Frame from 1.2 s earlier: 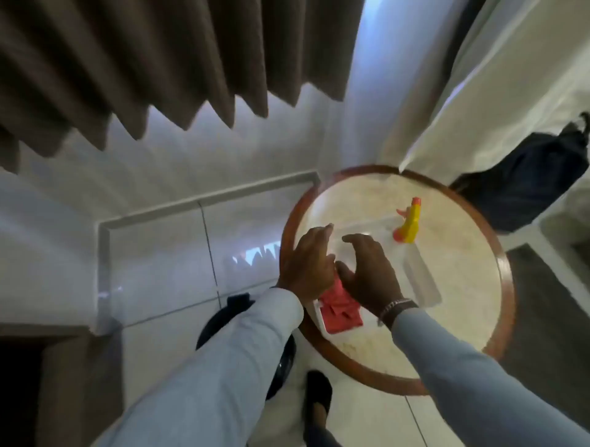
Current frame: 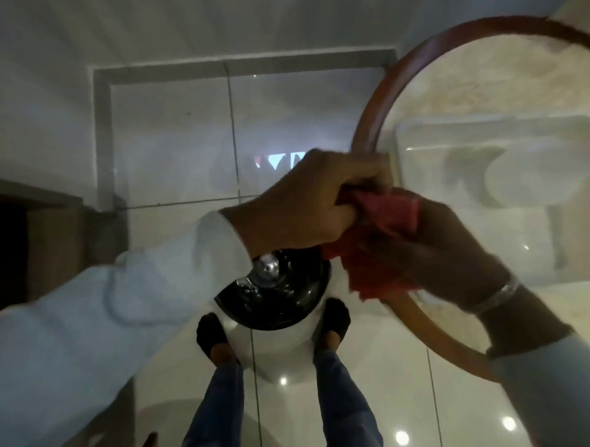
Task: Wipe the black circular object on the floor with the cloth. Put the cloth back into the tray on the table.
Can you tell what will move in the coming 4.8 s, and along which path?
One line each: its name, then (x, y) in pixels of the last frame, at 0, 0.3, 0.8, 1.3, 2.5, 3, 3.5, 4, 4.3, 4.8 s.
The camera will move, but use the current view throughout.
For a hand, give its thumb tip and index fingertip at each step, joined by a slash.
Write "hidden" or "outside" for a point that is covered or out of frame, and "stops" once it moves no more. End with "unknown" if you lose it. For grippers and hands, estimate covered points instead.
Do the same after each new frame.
red cloth: (373, 240) (288, 240) (253, 241) (261, 255) (269, 257) (279, 293) (262, 293) (267, 274) (272, 275) (342, 292)
left hand: (361, 204)/(377, 197) (226, 278)/(208, 230) (244, 310)/(221, 247) (243, 309)/(220, 246) (243, 309)/(221, 244) (244, 308)/(223, 245) (241, 296)/(222, 245) (240, 310)/(224, 246) (242, 312)/(222, 246) (334, 269)/(328, 239)
right hand: (357, 252)/(357, 210) (286, 244)/(283, 229) (225, 257)/(242, 224) (239, 272)/(245, 245) (240, 271)/(248, 240) (258, 292)/(294, 276) (225, 296)/(244, 269) (238, 303)/(239, 270) (246, 302)/(242, 265) (332, 329)/(388, 225)

